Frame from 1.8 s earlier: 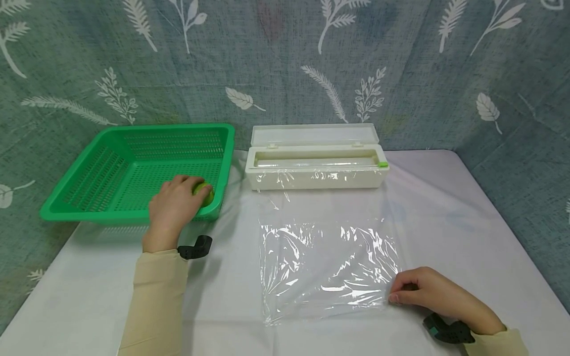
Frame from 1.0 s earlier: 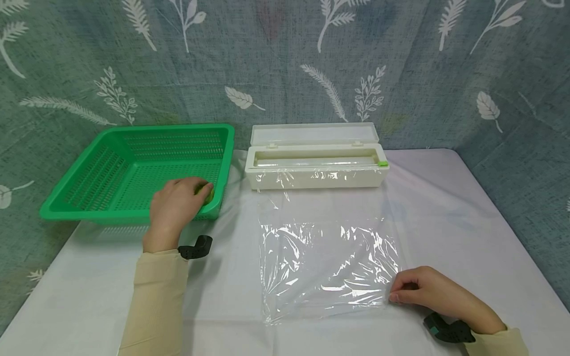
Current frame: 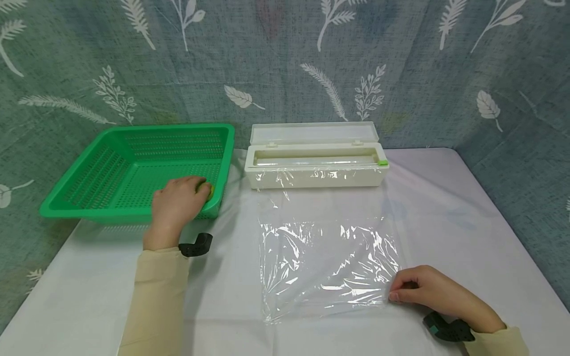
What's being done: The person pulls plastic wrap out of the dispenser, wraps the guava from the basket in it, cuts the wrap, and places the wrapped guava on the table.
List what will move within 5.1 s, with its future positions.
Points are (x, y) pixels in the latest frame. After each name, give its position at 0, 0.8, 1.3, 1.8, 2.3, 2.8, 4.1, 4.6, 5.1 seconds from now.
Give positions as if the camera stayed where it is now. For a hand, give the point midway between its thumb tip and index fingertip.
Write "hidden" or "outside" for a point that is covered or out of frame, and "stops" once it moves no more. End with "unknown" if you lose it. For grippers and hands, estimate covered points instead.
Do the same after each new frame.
green guava: (203, 192) (202, 189) (201, 189) (201, 190) (201, 189) (201, 189) (201, 180) (201, 177) (200, 172)
left hand: (198, 180) (197, 183) (195, 186) (195, 186) (194, 187) (194, 187) (195, 179) (194, 175) (194, 170)

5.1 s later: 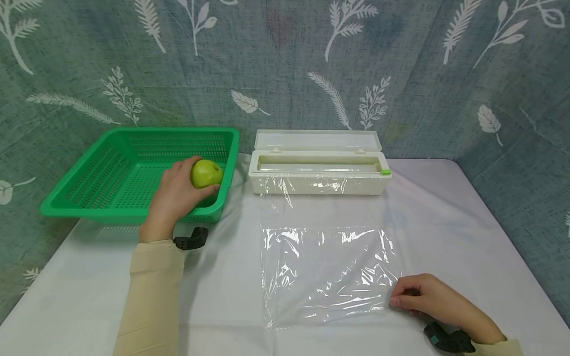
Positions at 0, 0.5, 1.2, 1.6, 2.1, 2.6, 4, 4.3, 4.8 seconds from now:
green guava: (206, 175) (206, 169) (207, 166) (208, 166) (208, 167) (207, 166) (234, 163) (266, 173) (307, 202)
left hand: (199, 172) (198, 165) (201, 161) (202, 162) (200, 166) (198, 163) (225, 159) (256, 172) (298, 202)

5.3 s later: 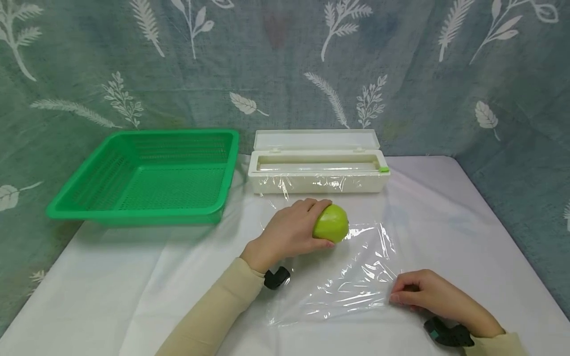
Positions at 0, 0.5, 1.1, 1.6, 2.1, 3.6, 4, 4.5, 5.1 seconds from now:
green guava: (330, 223) (342, 223) (344, 228) (344, 227) (345, 229) (341, 230) (337, 229) (333, 228) (330, 226)
clear plastic wrap sheet: (330, 261) (332, 260) (333, 260) (331, 260) (329, 259) (321, 233) stops
left hand: (321, 223) (332, 222) (336, 228) (335, 228) (336, 228) (336, 227) (330, 228) (322, 229) (319, 230)
right hand: (382, 297) (383, 296) (384, 297) (382, 299) (378, 270) (331, 195) (323, 198) (317, 206) (313, 204)

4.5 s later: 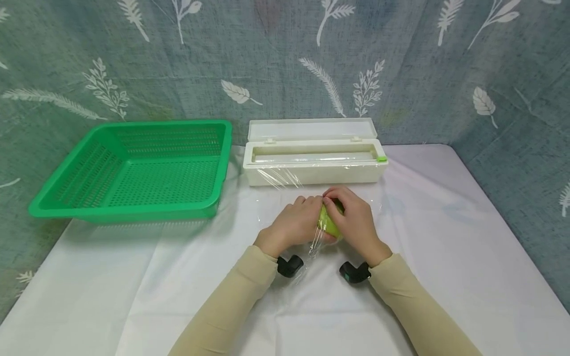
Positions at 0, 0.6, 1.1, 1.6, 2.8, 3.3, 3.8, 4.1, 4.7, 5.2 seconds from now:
clear plastic wrap sheet: (320, 226) (319, 226) (317, 226) (314, 226) (310, 222) (308, 213) (308, 214) (304, 215) (304, 206) (307, 201)
left hand: (320, 222) (317, 223) (317, 223) (302, 210) (286, 236) (285, 202) (286, 213) (270, 226) (275, 188) (285, 179)

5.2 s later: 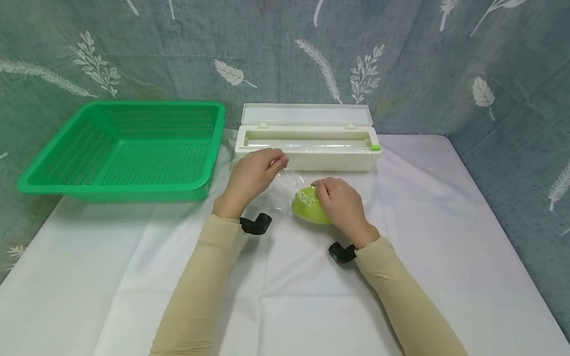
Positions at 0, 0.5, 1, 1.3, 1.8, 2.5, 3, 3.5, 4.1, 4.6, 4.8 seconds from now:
clear plastic wrap sheet: (298, 189) (303, 189) (306, 191) (308, 190) (316, 191) stops
left hand: (277, 166) (290, 161) (304, 160) (305, 165) (309, 158) (314, 168) (312, 167) (312, 172) (311, 172) stops
right hand: (306, 185) (305, 185) (305, 191) (304, 191) (313, 180) (313, 174) (311, 176) (310, 177) (309, 182) (306, 202) (307, 199)

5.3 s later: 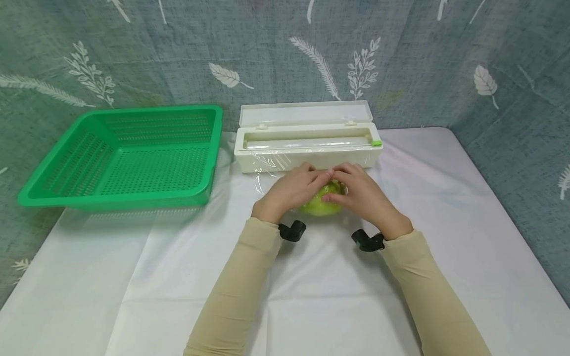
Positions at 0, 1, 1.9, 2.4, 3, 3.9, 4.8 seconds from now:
green guava: (322, 198) (325, 194) (329, 190) (330, 189) stops
clear plastic wrap sheet: (322, 192) (324, 186) (321, 184) (321, 183) stops
small green slide cutter: (376, 143) (376, 143) (376, 143) (376, 143) (376, 145) (372, 144) (359, 145)
left hand: (321, 176) (312, 191) (322, 191) stops
right hand: (313, 190) (313, 186) (331, 164) (373, 128) (359, 147) (358, 145) (352, 144)

